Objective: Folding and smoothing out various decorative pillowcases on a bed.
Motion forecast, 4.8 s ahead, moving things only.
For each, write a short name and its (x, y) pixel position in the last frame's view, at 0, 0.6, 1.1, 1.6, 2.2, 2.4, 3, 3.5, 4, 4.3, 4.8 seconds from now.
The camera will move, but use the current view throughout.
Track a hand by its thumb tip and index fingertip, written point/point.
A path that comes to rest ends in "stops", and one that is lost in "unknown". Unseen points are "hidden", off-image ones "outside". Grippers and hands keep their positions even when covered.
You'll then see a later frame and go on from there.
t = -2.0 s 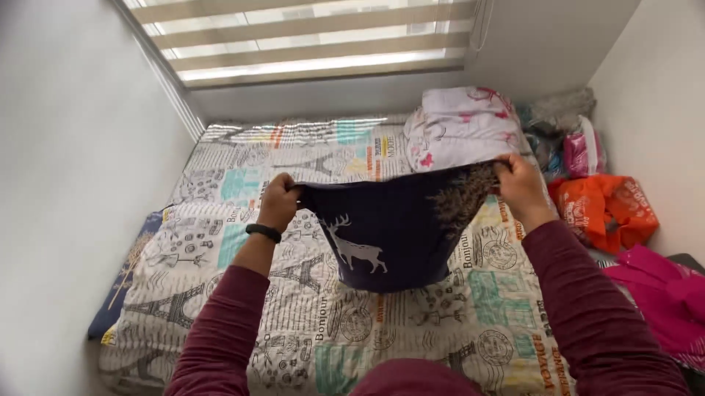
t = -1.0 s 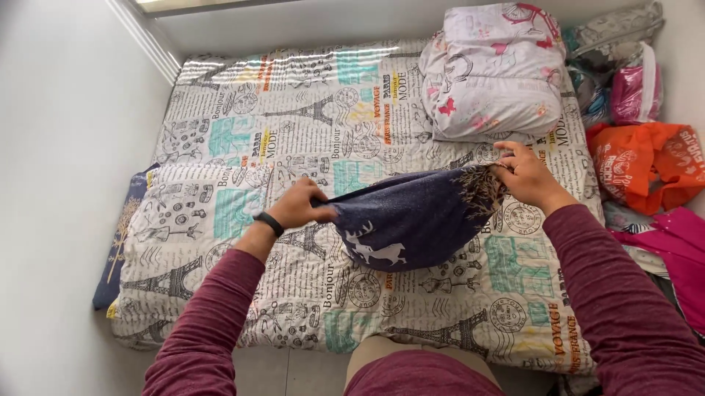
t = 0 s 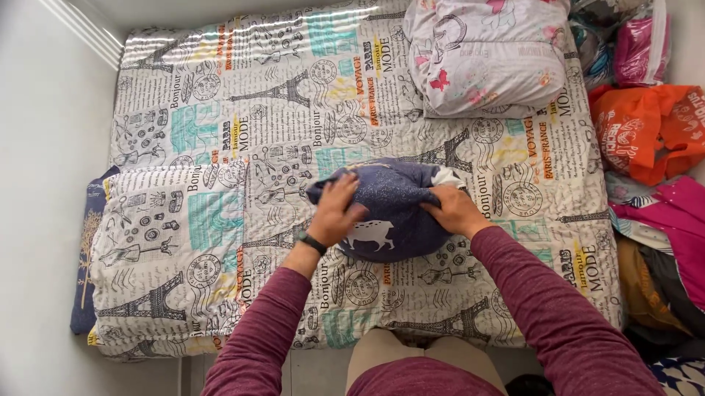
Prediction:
navy deer-print pillow: (388, 209) (382, 223) (343, 194) (333, 190) (339, 167) (339, 168) (339, 171) (335, 175) (334, 182) (340, 178) (336, 171)
left hand: (362, 205)/(358, 181) (344, 161)/(334, 162) (399, 147)/(390, 141) (409, 154)/(407, 149) (372, 167)/(359, 138) (364, 157)/(356, 137) (357, 147)/(338, 124) (354, 150)/(337, 128) (346, 178)/(327, 157) (325, 174)/(300, 158) (321, 165)/(294, 150)
right hand: (422, 205)/(425, 192) (403, 138)/(402, 149) (418, 190)/(403, 191) (412, 205)/(411, 201) (396, 153)/(410, 139) (385, 140)/(389, 132) (361, 143)/(373, 122) (361, 151)/(371, 130) (378, 168)/(383, 159) (357, 153)/(378, 144) (350, 145)/(371, 134)

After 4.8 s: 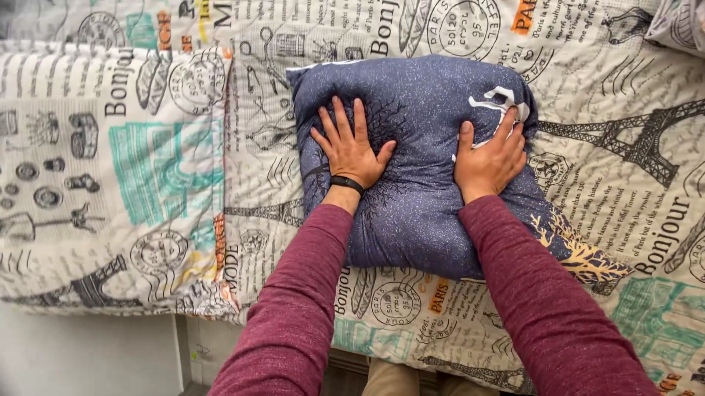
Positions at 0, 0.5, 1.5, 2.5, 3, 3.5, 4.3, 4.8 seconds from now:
navy deer-print pillow: (421, 165) (419, 167) (430, 201) (429, 177) (429, 197) (439, 180) (436, 178) (448, 205)
left hand: (395, 141)/(356, 100) (400, 134)/(363, 93) (398, 256)/(366, 216) (388, 198)/(355, 163) (422, 247)/(396, 211) (461, 229)/(452, 186) (465, 214)/(458, 173) (440, 145)/(429, 101)
right hand: (465, 123)/(516, 109) (470, 118)/(519, 109) (407, 238)/(453, 194) (398, 188)/(445, 148) (448, 242)/(501, 209) (467, 228)/(521, 199) (470, 214)/(523, 187) (448, 140)/(491, 87)

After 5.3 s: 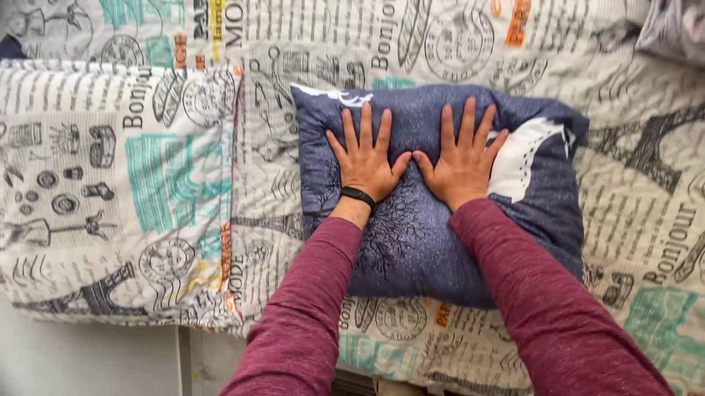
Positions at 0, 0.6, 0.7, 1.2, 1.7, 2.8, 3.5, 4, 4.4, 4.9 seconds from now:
navy deer-print pillow: (438, 192) (440, 180) (442, 179) (449, 191) (447, 191) (461, 182) (442, 180) (448, 196) (448, 203) (438, 237)
left hand: (410, 153)/(387, 111) (410, 121)/(389, 78) (412, 121)/(391, 78) (425, 148)/(401, 113) (410, 198)/(386, 146) (383, 184)/(352, 149) (384, 200)/(348, 172) (415, 235)/(366, 211) (407, 216)/(364, 190) (400, 277)/(371, 248)
right hand: (414, 154)/(448, 105) (414, 119)/(445, 77) (417, 118)/(449, 75) (428, 152)/(461, 111) (429, 175)/(458, 131) (370, 157)/(389, 112) (392, 200)/(395, 169) (428, 230)/(458, 194) (410, 218)/(446, 184) (527, 288)/(539, 262)

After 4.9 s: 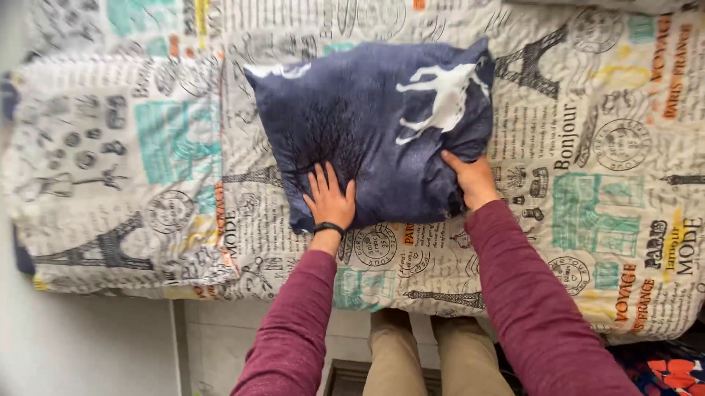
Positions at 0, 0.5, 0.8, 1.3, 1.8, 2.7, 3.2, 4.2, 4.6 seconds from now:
navy deer-print pillow: (374, 134) (429, 291) (485, 343) outside (476, 327) (479, 340) (448, 313) outside outside
left hand: (354, 183)/(326, 162) (350, 232)/(254, 155) (367, 277)/(362, 253) (285, 301)/(288, 271) (305, 245)/(294, 234) (334, 259)/(331, 246) (339, 243)/(336, 236) (149, 364)/(210, 270) outside/(165, 328)
right hand: (445, 152)/(456, 140) (484, 361)/(469, 301) (667, 371)/(691, 341) outside outside/(675, 282) (642, 327)/(624, 321) (452, 395)/(481, 318) unknown

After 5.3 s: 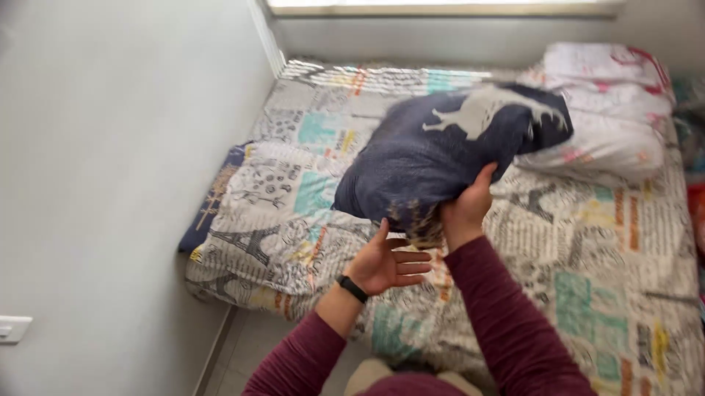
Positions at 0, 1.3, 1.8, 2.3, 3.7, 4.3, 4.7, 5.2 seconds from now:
navy deer-print pillow: (446, 154) (244, 88) (191, 25) (244, 100) (264, 93) (260, 98) (246, 105) (253, 97)
Paris-print pillow: (275, 220) (275, 220) (275, 220) (275, 220) (275, 220) (275, 220) (275, 220) (258, 199)
left hand: (384, 220)/(416, 242) (208, 129)/(203, 112) (152, 40)/(152, 28) (225, 136)/(225, 134) (267, 89)/(263, 77) (260, 92)/(262, 82) (251, 121)/(246, 109) (224, 148)/(224, 144)
right hand: (496, 165)/(470, 148) (308, 159)/(301, 152) (258, 59)/(250, 47) (278, 138)/(290, 141) (269, 89)/(282, 76) (265, 88)/(280, 81) (250, 130)/(261, 116) (277, 151)/(297, 148)

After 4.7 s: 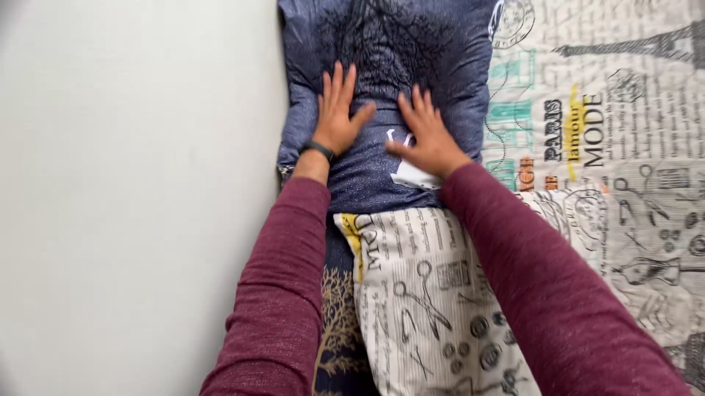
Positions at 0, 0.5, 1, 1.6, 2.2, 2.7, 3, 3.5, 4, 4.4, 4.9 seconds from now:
navy deer-print pillow: (386, 93) (416, 64) stops
Paris-print pillow: (463, 314) (437, 297) (475, 371) outside stops
left hand: (375, 108)/(352, 66) (358, 236)/(344, 208) (446, 361)/(414, 325) outside outside outside outside outside outside unknown
right hand: (387, 147)/(401, 93) (506, 250)/(549, 228) outside/(606, 373) outside outside outside outside outside outside unknown

